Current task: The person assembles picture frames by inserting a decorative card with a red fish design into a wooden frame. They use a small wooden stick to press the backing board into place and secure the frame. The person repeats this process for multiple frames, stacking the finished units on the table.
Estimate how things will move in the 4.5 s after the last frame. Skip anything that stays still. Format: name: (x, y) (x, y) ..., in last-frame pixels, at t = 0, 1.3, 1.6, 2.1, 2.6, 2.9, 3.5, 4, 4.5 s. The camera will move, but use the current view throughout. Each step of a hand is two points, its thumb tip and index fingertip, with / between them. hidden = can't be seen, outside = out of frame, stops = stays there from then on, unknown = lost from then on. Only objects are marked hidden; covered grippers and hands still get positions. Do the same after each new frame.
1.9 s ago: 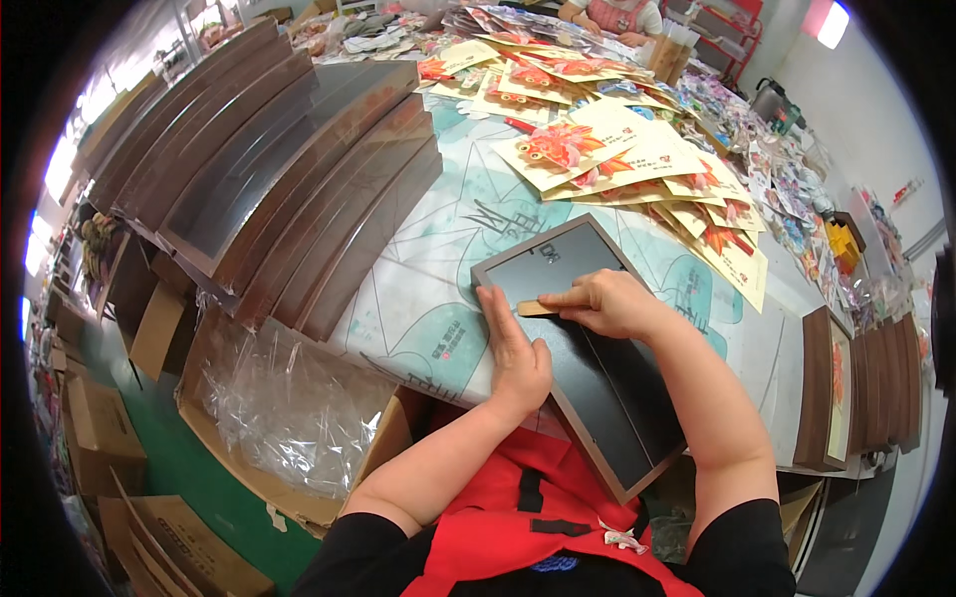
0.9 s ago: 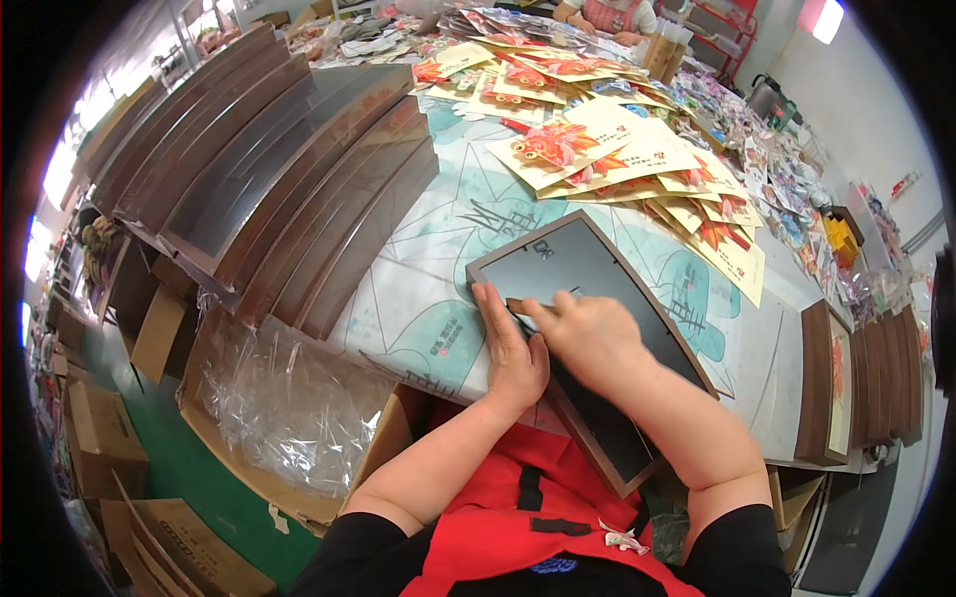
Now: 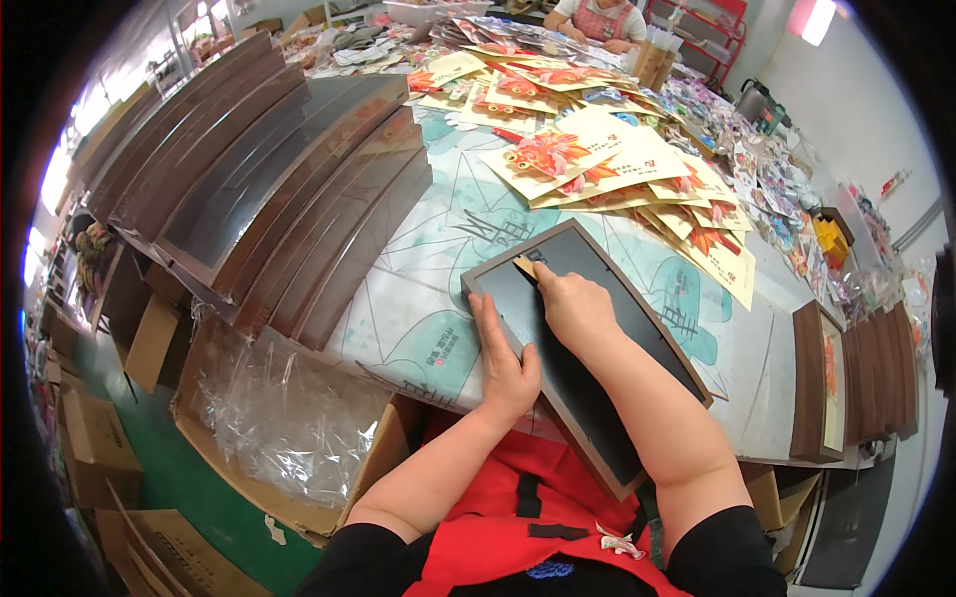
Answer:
small wooden stick: (532, 272) (594, 280) (600, 275) (612, 348) (593, 331) (600, 330) (585, 380) (596, 375) (557, 380)
left hand: (525, 347)/(483, 298) (522, 342)/(488, 293) (523, 339)/(488, 290) (602, 353)/(602, 326) (610, 330)/(592, 331) (613, 330)/(599, 342) (626, 389)/(616, 388) (634, 398)/(620, 396) (638, 413)/(642, 405)
right hand: (546, 288)/(540, 267) (600, 302)/(601, 288) (610, 288)/(607, 273) (643, 387)/(651, 362) (658, 396)/(666, 369) (662, 396)/(665, 370) (661, 393)/(663, 368) (662, 393)/(664, 368) (666, 395)/(675, 370)

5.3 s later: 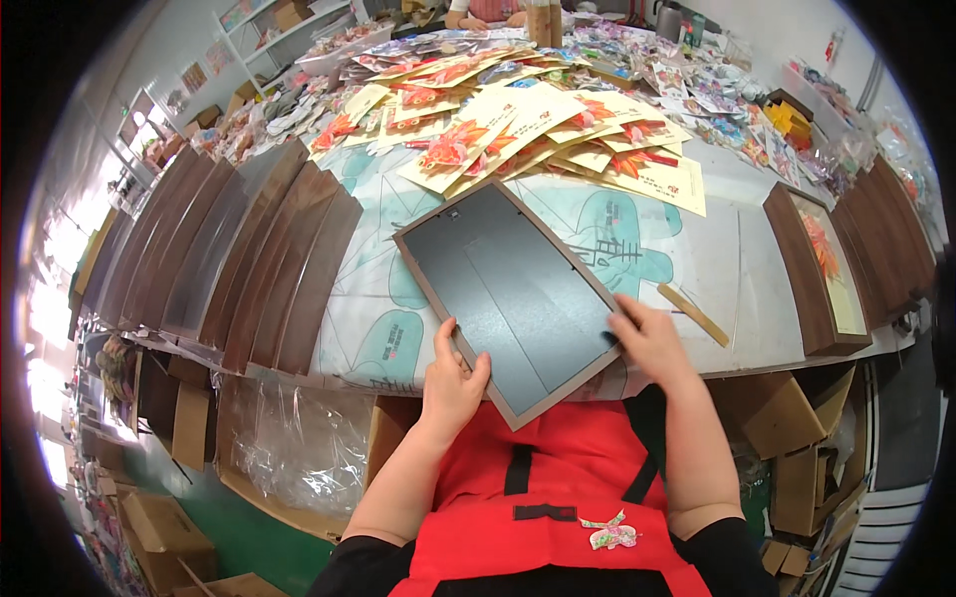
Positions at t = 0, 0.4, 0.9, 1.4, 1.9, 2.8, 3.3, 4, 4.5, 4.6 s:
brown wooden picture frame: (511, 298) (527, 307) (527, 309) (526, 311) (524, 315) (520, 308) (521, 306) (520, 302) (528, 301) (533, 300)
black backing board: (511, 298) (528, 307) (528, 310) (526, 312) (524, 317) (520, 308) (520, 306) (520, 302) (519, 278) (504, 257)
left hand: (482, 360)/(444, 320) (467, 358)/(439, 307) (458, 239)/(445, 236) (455, 240)/(441, 232) (492, 208)/(486, 206) (452, 235)/(443, 240) (561, 430)/(566, 414) (502, 358)/(479, 310) (501, 309)/(483, 274) (456, 305)/(447, 263)
right hand: (620, 320)/(626, 297) (594, 312)/(607, 307) (572, 253)/(590, 246) (567, 235)/(582, 244) (566, 239)/(580, 246) (587, 308)/(589, 289) (585, 310)/(591, 287) (590, 315)/(596, 294) stops

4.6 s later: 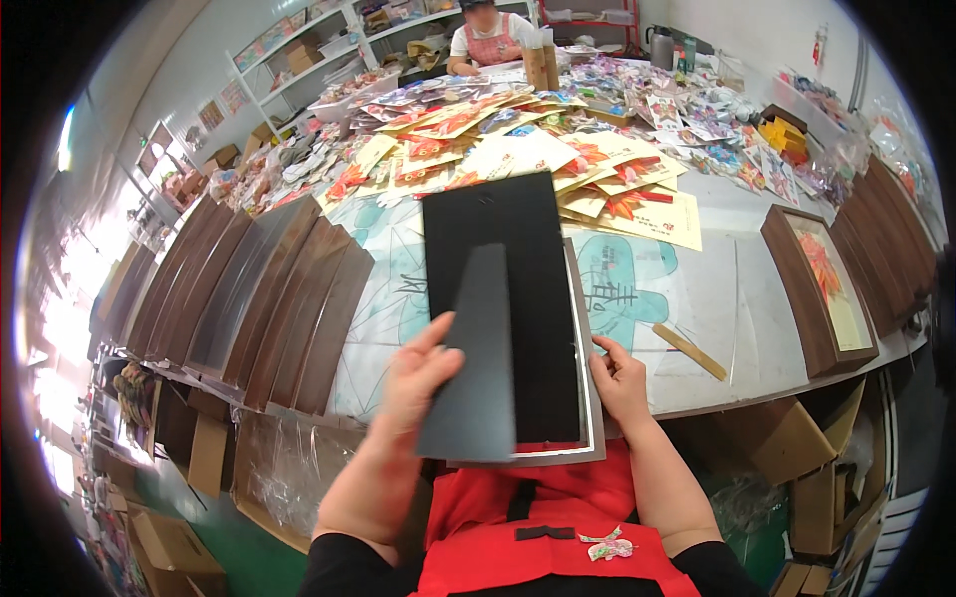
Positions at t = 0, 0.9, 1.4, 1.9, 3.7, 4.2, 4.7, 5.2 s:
brown wooden picture frame: (532, 346) (560, 336) (558, 338) (557, 340) (533, 378) stops
black backing board: (499, 309) (405, 360) (393, 368) stops
cream card with red fish: (478, 167) (478, 167) (465, 161) (211, 216) (414, 405) (335, 446) (391, 413) (321, 446)
left hand: (451, 356)/(445, 317) (413, 298)/(414, 283) (422, 203)/(419, 198) (242, 181)/(241, 154) (408, 415)/(417, 383) (390, 423)/(394, 394) (404, 429)/(407, 402) (381, 420)/(384, 396)
right hand: (590, 359)/(593, 341) (625, 345)/(626, 322) (625, 339)/(623, 326) (621, 326)/(624, 303) (538, 392)/(537, 357) (521, 405)/(520, 391) (500, 406)/(503, 392) (509, 455)/(512, 451)

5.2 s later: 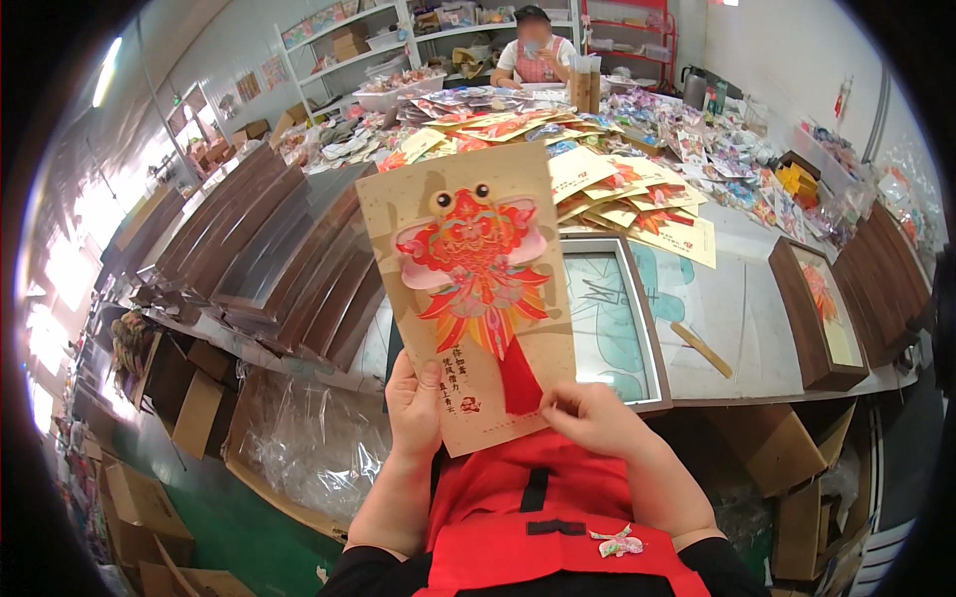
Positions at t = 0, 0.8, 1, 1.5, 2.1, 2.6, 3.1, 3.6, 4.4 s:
cream card with red fish: (474, 296) (449, 293) (445, 294) (464, 300) (495, 353) (436, 349) (420, 418) (578, 412) (651, 383)
left hand: (433, 362)/(438, 340) (417, 360)/(419, 334) (405, 355)/(406, 326) (406, 350)/(414, 323) (453, 361)/(489, 351) (356, 370)/(391, 340) (322, 385)/(356, 355) (443, 361)/(445, 346) (503, 368)/(494, 342)
right hand: (547, 412)/(548, 411) (551, 394)/(553, 390) (572, 410)/(571, 407) (590, 375)/(581, 375) (514, 348)/(506, 353) (515, 353)/(512, 350) (532, 415)/(523, 402) (669, 427)/(658, 415) (703, 415)/(704, 405)

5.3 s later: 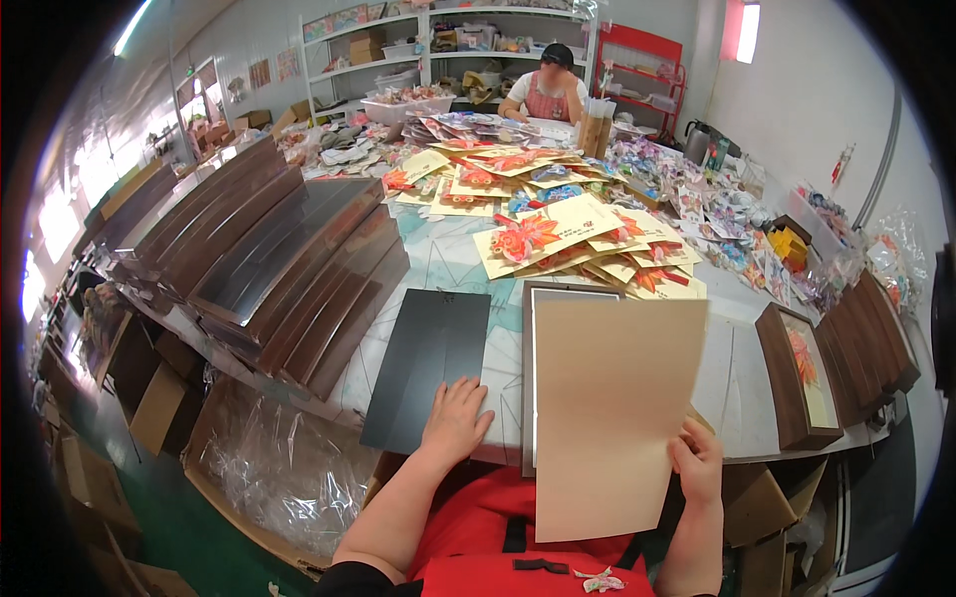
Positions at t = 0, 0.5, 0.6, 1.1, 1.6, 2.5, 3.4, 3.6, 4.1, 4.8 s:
cream card with red fish: (612, 415) (604, 387) (601, 383) (593, 379) (589, 381) (584, 382) stops
right hand: (671, 442)/(669, 414) (654, 385)/(650, 369) (649, 377)/(645, 363) (640, 369)/(636, 356) (635, 371)/(637, 362) (601, 369)/(614, 339) (628, 450)/(625, 407) (624, 451)/(627, 417) (607, 459)/(621, 416) (613, 455)/(614, 414)

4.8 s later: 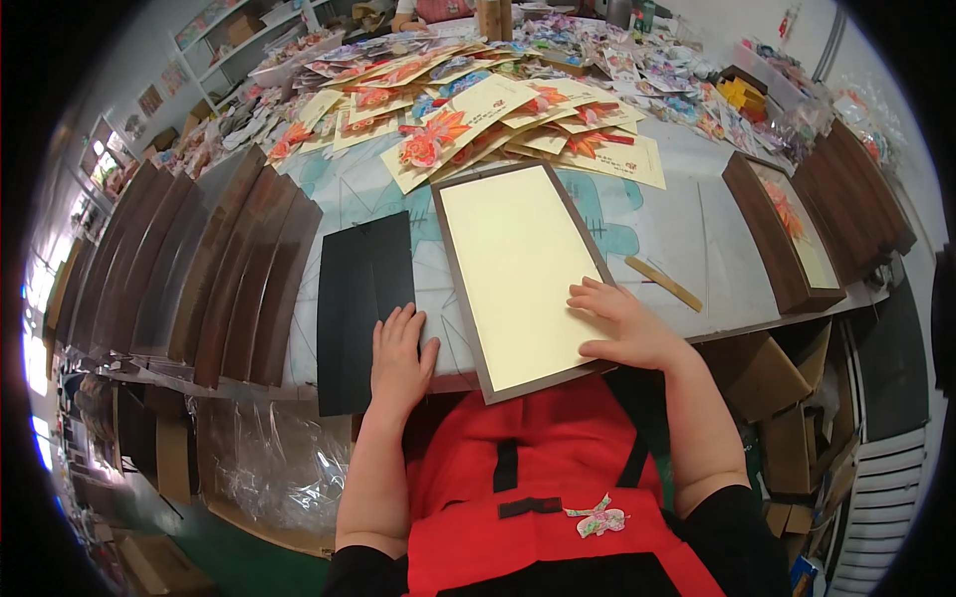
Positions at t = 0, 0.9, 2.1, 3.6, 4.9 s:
black backing board: (366, 309) (369, 314) (542, 268) (526, 273) (526, 272)
cream card with red fish: (527, 278) (527, 278) (461, 261) hidden hidden
left hand: (432, 342)/(419, 315) (328, 383)/(306, 369) (453, 372)/(452, 347) (513, 389)/(496, 336) (497, 377)/(480, 333)
right hand: (584, 354)/(574, 305) (570, 380)/(569, 331) (596, 290)/(598, 241) (600, 301)/(595, 263) (603, 347)/(600, 296)

